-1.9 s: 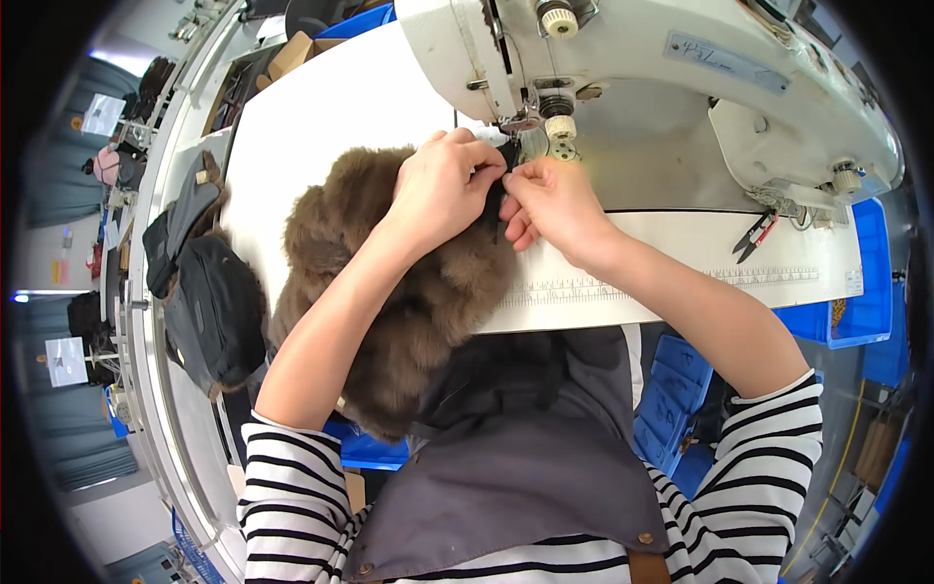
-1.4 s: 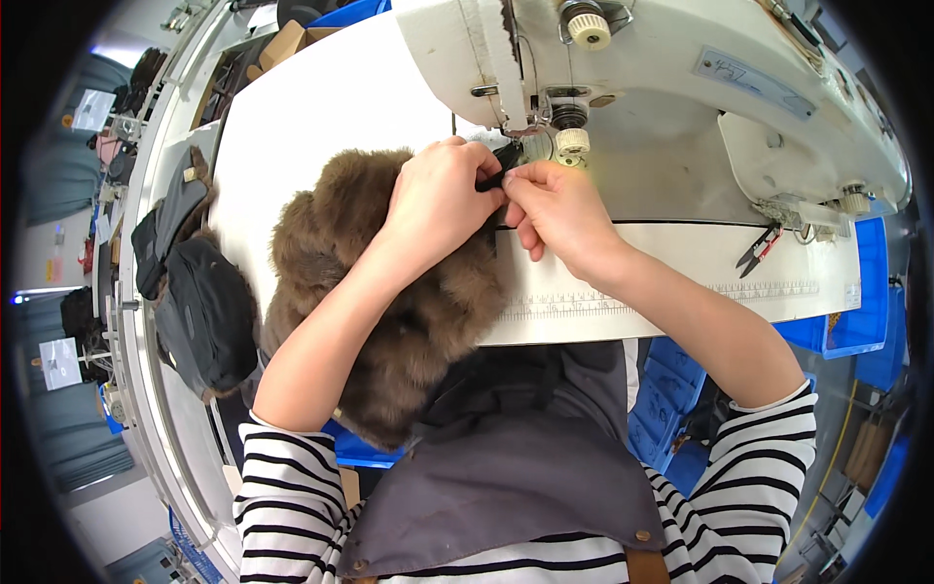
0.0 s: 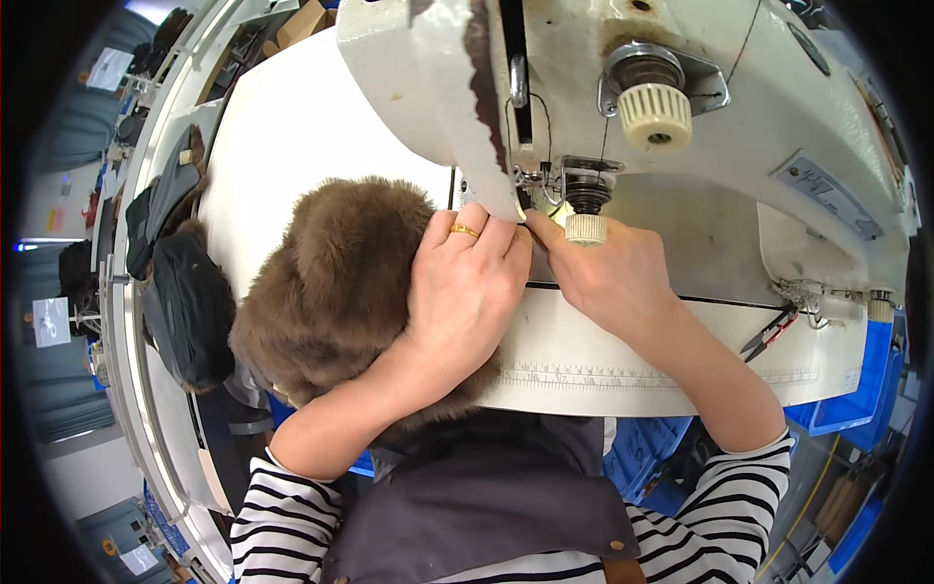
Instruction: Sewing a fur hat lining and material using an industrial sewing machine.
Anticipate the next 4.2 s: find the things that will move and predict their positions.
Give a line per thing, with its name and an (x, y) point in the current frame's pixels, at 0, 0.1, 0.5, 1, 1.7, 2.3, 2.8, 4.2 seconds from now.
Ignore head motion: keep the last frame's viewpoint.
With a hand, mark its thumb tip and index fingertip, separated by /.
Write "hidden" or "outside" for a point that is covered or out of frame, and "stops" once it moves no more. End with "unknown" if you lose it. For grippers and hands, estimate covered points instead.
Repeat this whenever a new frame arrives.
brown fur hat with black fabric: (358, 292) (356, 291) (348, 290) (345, 287) (385, 320) (378, 314) (385, 315) (373, 304)
left hand: (510, 264)/(510, 251) (512, 263)/(511, 251) (508, 249)/(507, 237) (511, 271)/(516, 245) (452, 218)/(454, 199) (495, 224)/(487, 205) (496, 217)/(491, 206) (492, 210)/(498, 200)
right hand: (559, 246)/(535, 219) (559, 244)/(535, 219) (560, 243)/(541, 209) (553, 245)/(545, 201) (568, 256)/(556, 231) (567, 251)/(547, 223) (551, 258)/(533, 231) (554, 250)/(541, 224)

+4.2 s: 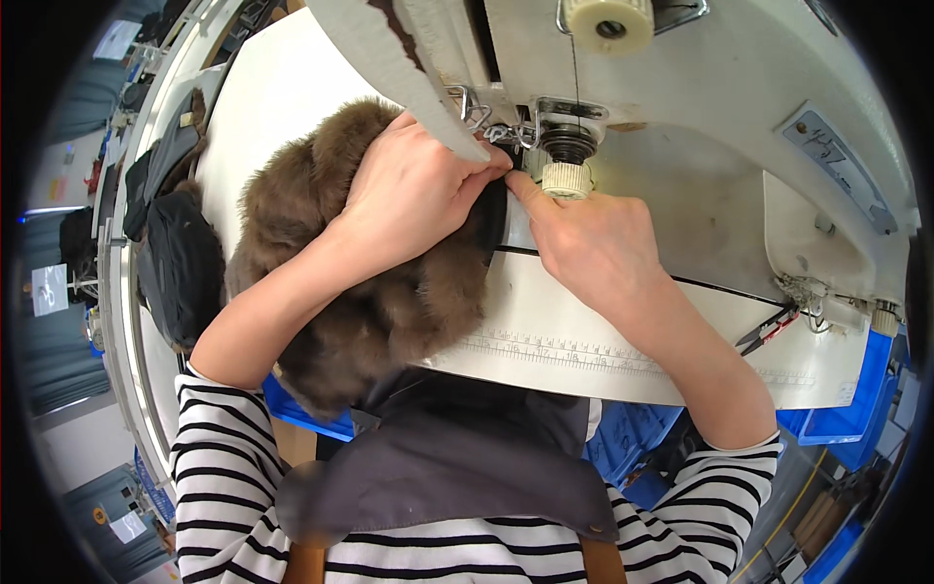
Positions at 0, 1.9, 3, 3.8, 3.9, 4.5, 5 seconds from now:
brown fur hat with black fabric: (358, 263) (299, 342) hidden hidden hidden hidden hidden
brown fur hat with black fabric: (182, 266) (182, 266) (182, 266) (326, 202) (339, 199) (381, 256) (398, 283)
left hand: (484, 173)/(492, 164) (251, 55)/(283, 17) (292, 280)/(259, 223) (218, 155)/(211, 88) (235, 113)/(226, 57) (359, 251)/(360, 196) (300, 283)/(316, 232)
right hand: (548, 220)/(536, 193) (386, 321)/(434, 322) (744, 438)/(752, 412) (344, 268)/(343, 213) (354, 250)/(368, 218) (444, 270)/(451, 280) (549, 282)/(581, 325)

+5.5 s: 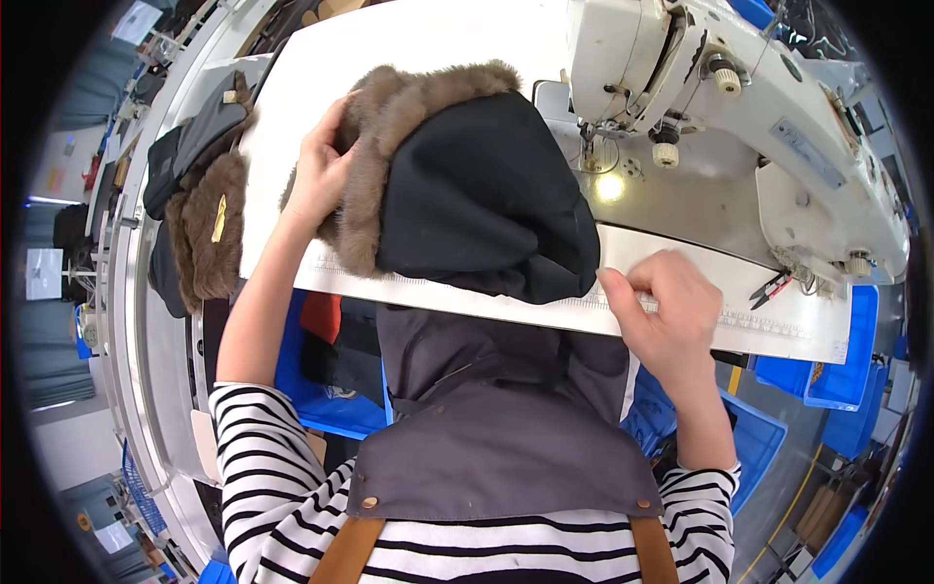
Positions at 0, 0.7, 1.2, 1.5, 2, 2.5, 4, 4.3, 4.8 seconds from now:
brown fur hat with black fabric: (445, 182) (435, 174) (443, 186) (460, 177) (463, 179) (462, 176) (429, 150) (425, 157) (422, 145)
left hand: (376, 134)/(369, 91) (372, 125)/(368, 101) (499, 230)/(518, 224) (538, 270)/(543, 253) (531, 237)/(561, 232) (539, 235)/(555, 229) (550, 224)/(560, 205) (545, 245)/(565, 210) (549, 227)/(575, 198)
right hand: (593, 279)/(639, 302) (483, 304)/(480, 289) (557, 268)/(560, 255) (585, 257)/(597, 254) (583, 277)/(591, 260) (589, 275)/(614, 274) (582, 189)/(589, 186) (585, 181)/(592, 185) (584, 177)/(587, 183)

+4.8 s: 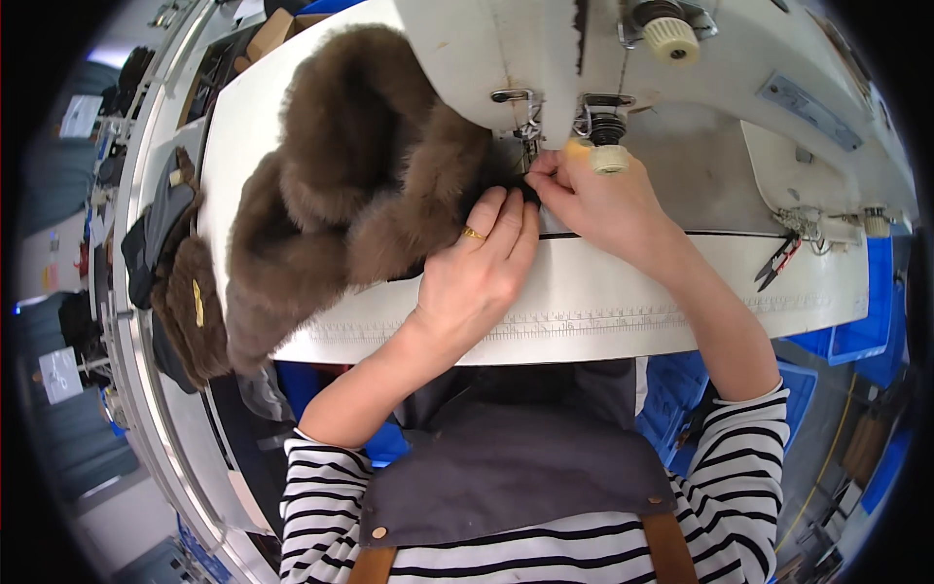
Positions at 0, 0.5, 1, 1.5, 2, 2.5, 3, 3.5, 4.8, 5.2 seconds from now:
brown fur hat with black fabric: (358, 190) (355, 194) (363, 183) (370, 180) (364, 209) (356, 223) (364, 222) (377, 213) (377, 239) (367, 238)
left hand: (509, 246)/(531, 209) (522, 219)/(530, 185) (522, 203)/(527, 176) (501, 295)/(514, 264) (494, 210)/(514, 178) (495, 189)/(502, 167) (512, 202)/(521, 175) (523, 202)/(539, 184) (525, 220)/(532, 200) (521, 223)/(530, 196)
right hand: (538, 179)/(545, 182) (537, 158)/(557, 185) (568, 192)/(576, 176) (564, 225)/(526, 189) (569, 243)/(546, 227) (563, 244)/(538, 227) (568, 235)/(547, 215) (549, 233)/(545, 216) (573, 243)/(559, 220) (573, 243)/(555, 216)

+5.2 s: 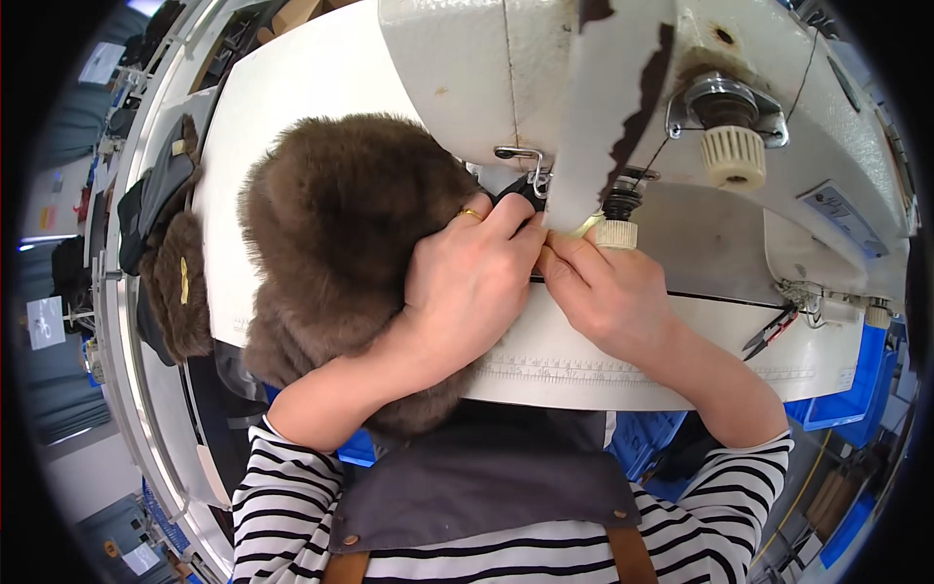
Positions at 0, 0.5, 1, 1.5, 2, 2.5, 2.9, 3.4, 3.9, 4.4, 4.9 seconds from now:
brown fur hat with black fabric: (358, 248) (350, 245) (359, 255) (370, 251) (364, 242) (356, 240) (358, 245) (371, 286) (369, 288) (374, 293) (361, 239)
left hand: (517, 255)/(530, 228) (510, 245)/(532, 214) (506, 237)/(523, 214) (514, 235)/(531, 213) (517, 236)/(522, 225) (506, 214)/(525, 196) (525, 230)/(535, 224) (466, 177)/(445, 153) (452, 199)/(459, 180) (467, 186)/(494, 142) (467, 164)/(466, 141)
right hand: (567, 282)/(553, 253) (558, 285)/(549, 250) (553, 297)/(534, 266) (563, 288)/(540, 265) (565, 284)/(542, 259) (546, 266)/(538, 247) (554, 244)/(555, 198) (543, 250)/(528, 230) (548, 264)/(546, 217) (496, 248)/(494, 235) (486, 214)/(473, 204)

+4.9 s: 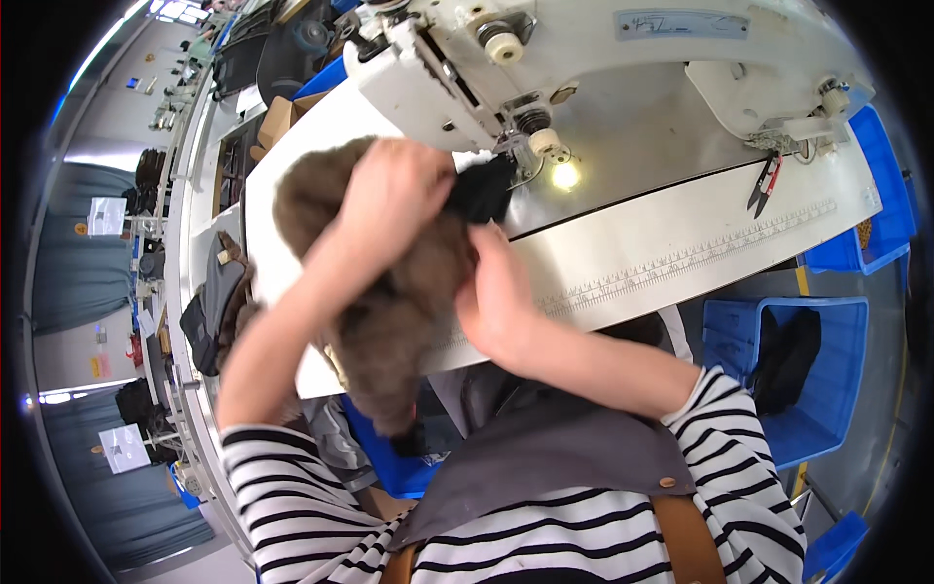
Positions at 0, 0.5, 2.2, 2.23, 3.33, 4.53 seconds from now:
brown fur hat with black fabric: (391, 270) (393, 296) (375, 271) (375, 272) (374, 282) (385, 270)
left hand: (446, 183)/(438, 167) (441, 189)/(441, 178) (468, 181)/(466, 171) (466, 184)/(466, 176) (479, 249)/(478, 216) (516, 248)/(517, 220)
right hand: (474, 210)/(464, 209) (455, 228)/(490, 226) (488, 210)/(495, 236) (489, 208)/(495, 235) (504, 236)/(490, 226) (550, 186)/(525, 177)

